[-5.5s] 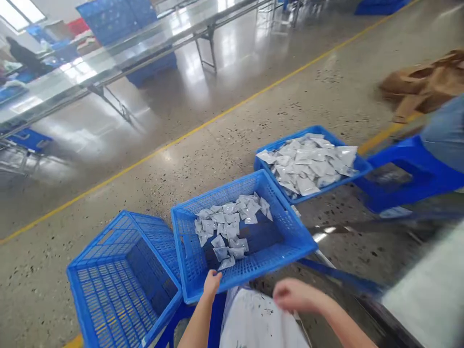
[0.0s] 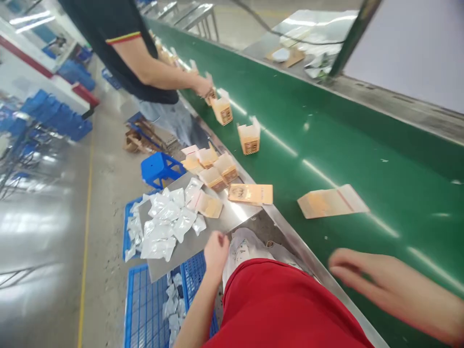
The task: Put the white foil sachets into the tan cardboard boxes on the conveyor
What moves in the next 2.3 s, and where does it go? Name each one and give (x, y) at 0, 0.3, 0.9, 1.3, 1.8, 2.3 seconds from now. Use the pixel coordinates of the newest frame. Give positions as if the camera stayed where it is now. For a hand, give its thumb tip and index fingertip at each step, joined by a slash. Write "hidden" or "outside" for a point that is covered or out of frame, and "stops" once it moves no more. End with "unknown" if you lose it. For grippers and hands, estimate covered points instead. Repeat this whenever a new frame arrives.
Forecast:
white foil sachet: hidden (181, 214) (286, 228) (394, 226) hidden hidden
open tan cardboard box: (328, 203) (328, 203) (328, 203) (376, 228) (274, 157) (274, 157)
open tan cardboard box: hidden hidden outside outside (360, 222) (281, 166)
left hand: (232, 239)/(229, 236) (192, 227)/(189, 213) (279, 221)/(279, 213) (361, 247)/(352, 207) (274, 238)/(277, 230) (196, 228)/(191, 219)
right hand: (303, 270)/(313, 280) (228, 255)/(229, 261) (302, 236)/(296, 229) (401, 251)/(399, 240) unknown

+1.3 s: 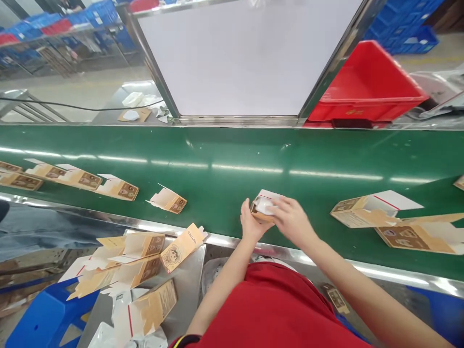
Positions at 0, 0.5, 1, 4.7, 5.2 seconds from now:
open tan cardboard box: (264, 208) (178, 206) (178, 206) hidden hidden
open tan cardboard box: (366, 211) (259, 208) (192, 206) hidden hidden
open tan cardboard box: hidden hidden hidden (197, 196) (116, 224)
left hand: (270, 226)/(247, 203) (228, 280)/(226, 267) outside (205, 205)/(190, 195) outside

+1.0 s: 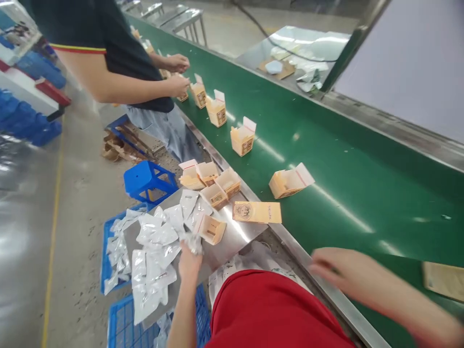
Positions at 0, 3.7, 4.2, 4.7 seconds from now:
white foil sachet: hidden hidden (174, 220) (159, 206)
open tan cardboard box: hidden (331, 180) (257, 150) (257, 150)
left hand: (199, 257)/(191, 245) (317, 193)/(305, 173) (187, 227)/(186, 225) (161, 217)/(160, 203)

